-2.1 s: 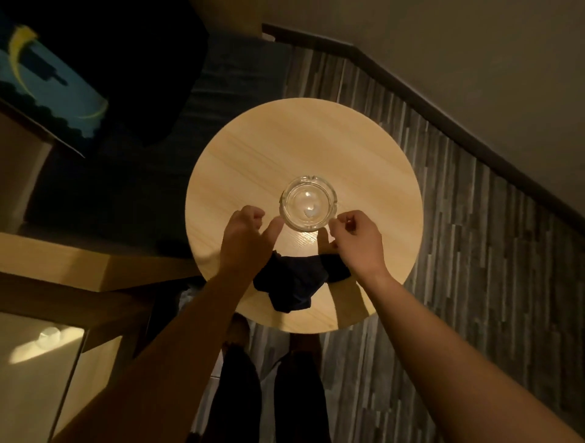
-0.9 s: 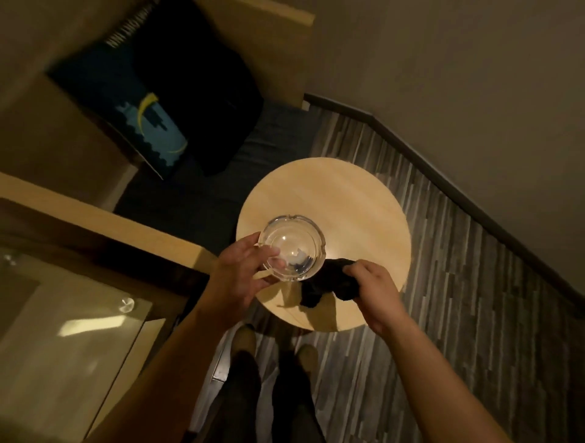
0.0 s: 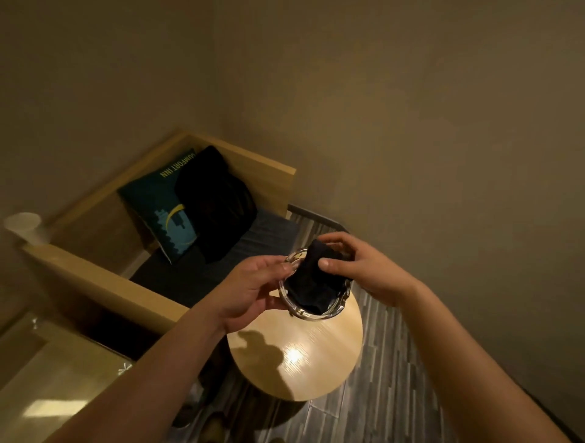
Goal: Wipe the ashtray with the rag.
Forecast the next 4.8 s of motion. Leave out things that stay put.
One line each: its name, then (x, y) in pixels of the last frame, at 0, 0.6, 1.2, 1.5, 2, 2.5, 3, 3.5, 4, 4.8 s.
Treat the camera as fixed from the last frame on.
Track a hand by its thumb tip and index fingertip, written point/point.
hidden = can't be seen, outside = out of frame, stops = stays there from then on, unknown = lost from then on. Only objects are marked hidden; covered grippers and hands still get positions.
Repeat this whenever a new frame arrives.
clear glass ashtray: (314, 285) (307, 260) (309, 259) (312, 281) (310, 272) (299, 272) (299, 282) (310, 307) (297, 300) (294, 300)
dark cloth rag: (317, 279) (316, 280) (314, 283) (333, 292) (311, 310) (299, 318) (311, 305) (308, 305) (306, 311) (298, 321)
left hand: (292, 266)/(304, 266) (288, 256)/(297, 252) (288, 234)/(302, 244) (309, 245)/(317, 263) (290, 249)/(301, 265) (280, 248)/(291, 265) (288, 247)/(300, 270) (286, 280)/(301, 284) (269, 269)/(285, 276) (273, 271)/(289, 275)
right hand: (315, 265)/(316, 247) (318, 251)/(314, 258) (324, 250)/(318, 263) (324, 261)/(328, 273) (322, 271)/(320, 284) (313, 279)/(306, 291) (314, 277)/(314, 291) (295, 299)/(319, 286) (301, 304)/(309, 290) (290, 275)/(303, 284)

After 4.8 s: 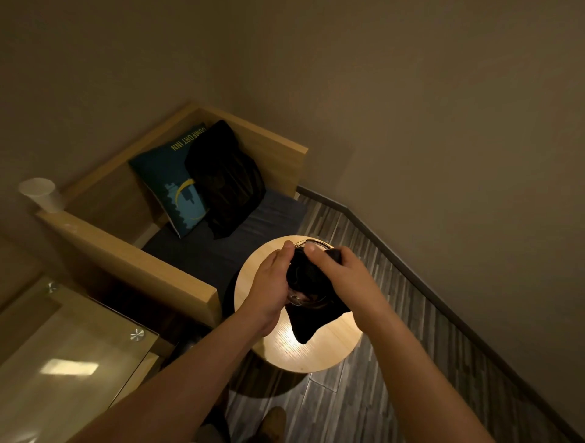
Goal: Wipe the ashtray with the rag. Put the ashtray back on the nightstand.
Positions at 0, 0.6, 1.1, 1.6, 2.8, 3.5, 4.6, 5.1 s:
clear glass ashtray: (309, 272) (313, 271) (310, 265) (309, 271) (295, 274) (231, 292) (256, 301) (181, 331)
dark cloth rag: (313, 292) (318, 298) (320, 289) (313, 278) (306, 285) (274, 290) (279, 332) (279, 332)
left hand: (289, 243)/(304, 248) (291, 235)/(301, 247) (286, 233)/(303, 246) (287, 239)/(305, 247) (269, 258)/(282, 262) (208, 287)/(223, 288) (224, 291)/(248, 293) (149, 349)/(169, 348)
right hand: (307, 247)/(318, 258) (302, 285)/(323, 265) (304, 257)/(319, 256) (283, 261)/(325, 246) (300, 273)/(307, 277) (285, 284)/(280, 282) (280, 305)/(273, 309) (209, 310)/(205, 315)

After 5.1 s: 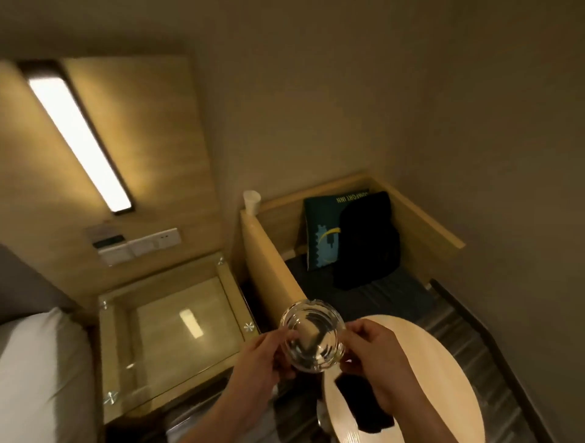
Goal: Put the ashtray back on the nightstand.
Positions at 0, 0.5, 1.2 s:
clear glass ashtray: (313, 335) (122, 285) (51, 270)
left hand: (289, 333)/(298, 342) (84, 291)/(101, 299) (23, 274)/(30, 277)
right hand: (338, 332)/(334, 335) (147, 278)/(150, 278) (70, 263)/(73, 263)

